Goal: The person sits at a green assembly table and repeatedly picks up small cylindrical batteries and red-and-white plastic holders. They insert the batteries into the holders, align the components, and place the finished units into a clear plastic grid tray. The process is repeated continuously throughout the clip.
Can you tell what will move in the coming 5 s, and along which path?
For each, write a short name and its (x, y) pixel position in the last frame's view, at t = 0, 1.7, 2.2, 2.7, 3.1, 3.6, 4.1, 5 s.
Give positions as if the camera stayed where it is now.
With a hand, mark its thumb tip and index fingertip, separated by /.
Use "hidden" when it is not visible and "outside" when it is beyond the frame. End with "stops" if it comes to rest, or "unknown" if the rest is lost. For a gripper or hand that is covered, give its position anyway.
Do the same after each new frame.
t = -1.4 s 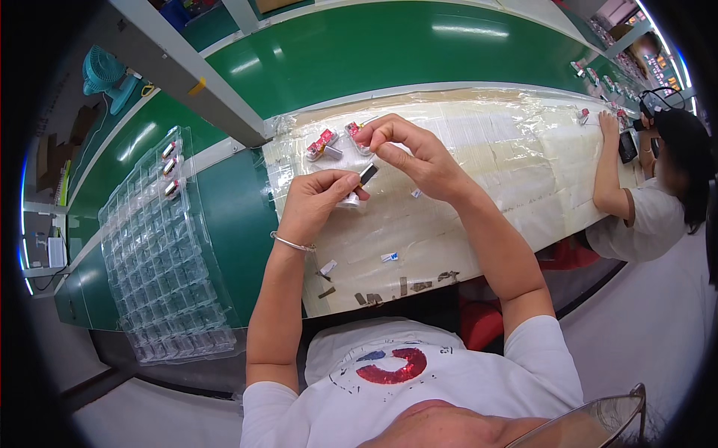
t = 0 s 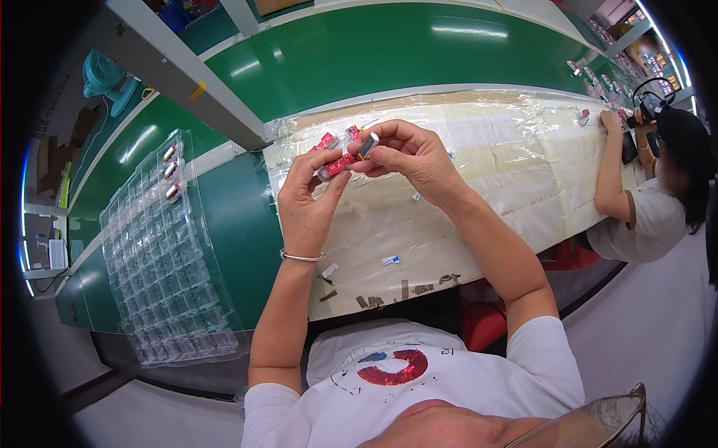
red-and-white holder with wired battery: (343, 161) (345, 176) (346, 175) (340, 170) (341, 169) (342, 170) (339, 177) (347, 178)
left hand: (347, 173)/(339, 150) (344, 175)/(337, 162) (344, 172)/(341, 159) (337, 171)/(334, 149) (343, 175)/(336, 157) (344, 178)/(337, 160) (333, 178)/(332, 168) (334, 173)/(342, 163)
right hand: (374, 148)/(362, 137) (366, 179)/(359, 168) (366, 178)/(359, 174) (364, 177)/(359, 163) (366, 174)/(365, 158) (364, 175)/(366, 162) (360, 183)/(363, 169) (363, 187)/(364, 172)

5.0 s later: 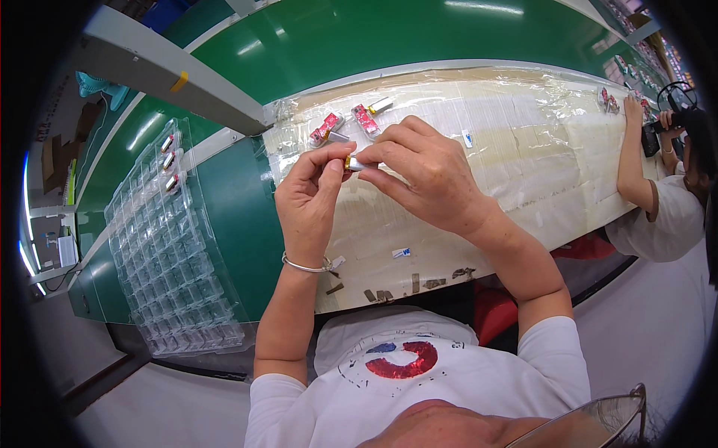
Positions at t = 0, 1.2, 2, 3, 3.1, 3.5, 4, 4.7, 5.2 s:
left hand: (336, 159)/(345, 148) (336, 166)/(341, 144) (345, 170)/(344, 133) (343, 169)/(341, 132) (344, 170)/(344, 136) (343, 171)/(344, 139) (348, 175)/(343, 146) (331, 171)/(322, 146) (327, 167)/(328, 149)
right hand: (369, 175)/(370, 158) (368, 173)/(369, 156) (371, 176)/(367, 156) (367, 171)/(363, 154) (367, 173)/(363, 156) (365, 174)/(361, 156) (362, 174)/(357, 152) (359, 174)/(355, 149) (359, 171)/(353, 148)

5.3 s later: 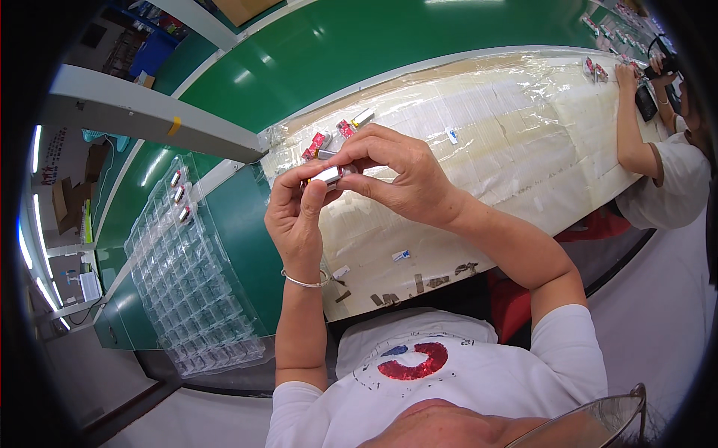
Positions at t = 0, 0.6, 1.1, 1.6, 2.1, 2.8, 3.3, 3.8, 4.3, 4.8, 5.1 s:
left hand: (312, 183)/(315, 167) (328, 187)/(310, 160) (345, 189)/(325, 156) (349, 194)/(331, 159) (351, 191)/(332, 158) (349, 189)/(330, 169) (348, 191)/(332, 172) (345, 191)/(330, 171) stops
right hand: (345, 184)/(335, 163) (351, 184)/(339, 164) (354, 183)/(340, 167) (357, 182)/(351, 170) (362, 178)/(358, 167) (357, 184)/(355, 172) (360, 187)/(349, 174) (351, 187)/(350, 179) stops

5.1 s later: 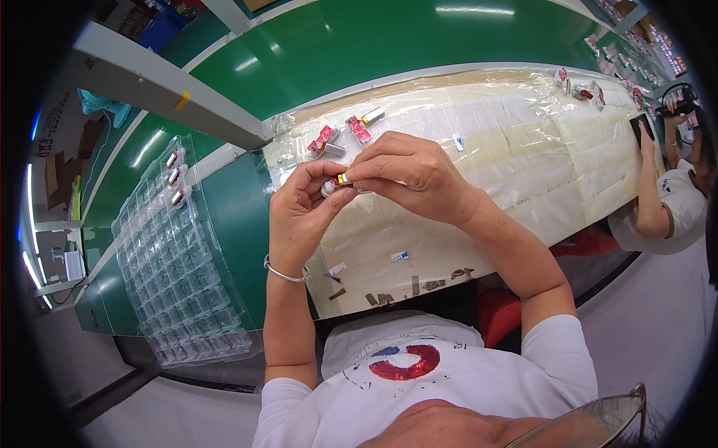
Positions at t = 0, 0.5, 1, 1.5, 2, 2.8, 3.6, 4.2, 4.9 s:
red-and-white holder with wired battery: (337, 184) (336, 181) (335, 180) (342, 173) (344, 177) (342, 172) (347, 150) (347, 156) (341, 159)
left hand: (350, 192)/(340, 168) (350, 190)/(335, 161) (345, 187)/(330, 164) (326, 181)/(320, 159) (329, 191)/(324, 170) (348, 194)/(318, 165) (342, 174)/(328, 170) (338, 177)/(328, 176) (328, 176)/(319, 177)
right hand: (359, 186)/(360, 177) (358, 182)/(357, 174) (360, 184)/(353, 167) (352, 187)/(350, 155) (354, 191)/(347, 156) (355, 190)/(346, 151) (360, 166)/(354, 130) (358, 174)/(352, 137) (351, 178)/(348, 141)

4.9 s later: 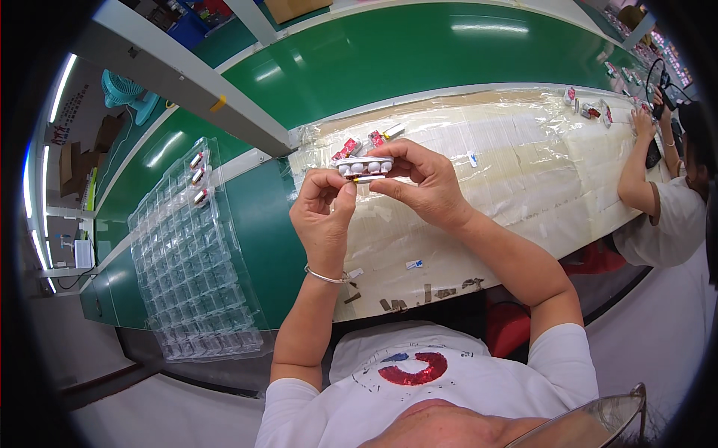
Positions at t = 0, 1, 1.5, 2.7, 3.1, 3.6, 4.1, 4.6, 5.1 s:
red-and-white holder with wired battery: (365, 169) (367, 165) (368, 168) (366, 169) (348, 179) (203, 208) (207, 211) stops
red-and-white holder with wired battery: (378, 138) (378, 138) (378, 138) (378, 138) (378, 138) (383, 147) (383, 145) (381, 144) (365, 172)
left hand: (352, 185)/(343, 185) (355, 185)/(344, 179) (365, 183)/(347, 154) (367, 181)/(357, 160) (349, 190)/(343, 171) (202, 215)/(195, 206) (202, 218)/(198, 203) (360, 182)/(357, 172) (351, 161)/(361, 147)
right hand: (373, 188)/(372, 154) (377, 182)/(375, 152) (377, 185)/(372, 152) (379, 169)/(366, 154) (384, 170)/(371, 147) (392, 149)/(382, 134) (401, 142)/(392, 131) (390, 156)/(392, 135) (387, 160)/(382, 135)

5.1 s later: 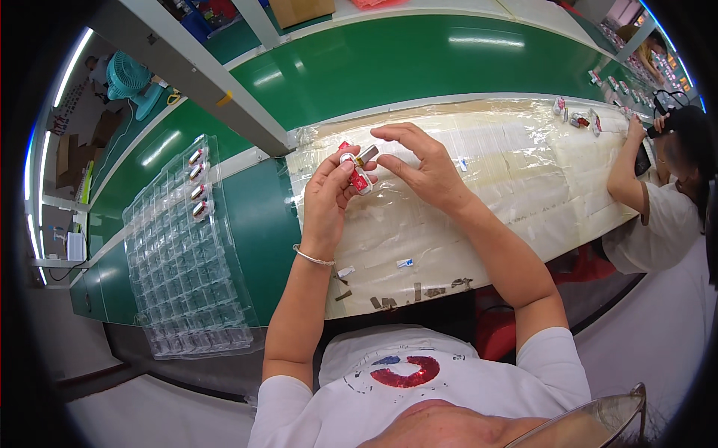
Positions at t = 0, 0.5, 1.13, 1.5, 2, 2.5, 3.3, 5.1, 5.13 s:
red-and-white holder with wired battery: (359, 172) (366, 190) (369, 192) (368, 192) (371, 196) (370, 194) (358, 185) (363, 160) (360, 160)
left hand: (346, 161)/(356, 149) (356, 167)/(365, 170) (359, 172)/(365, 171) (356, 173)/(361, 174) (363, 176)/(364, 177) (367, 177)/(365, 176) (344, 167)/(352, 165) (359, 175)/(347, 148) (358, 174)/(344, 145)
right hand: (380, 161)/(377, 137) (383, 168)/(377, 158) (382, 172)/(379, 165) (380, 180)/(380, 174) (382, 181)/(383, 179) (381, 182)/(381, 177) (389, 164)/(376, 153) (389, 163)/(380, 144) (388, 163)/(377, 146)

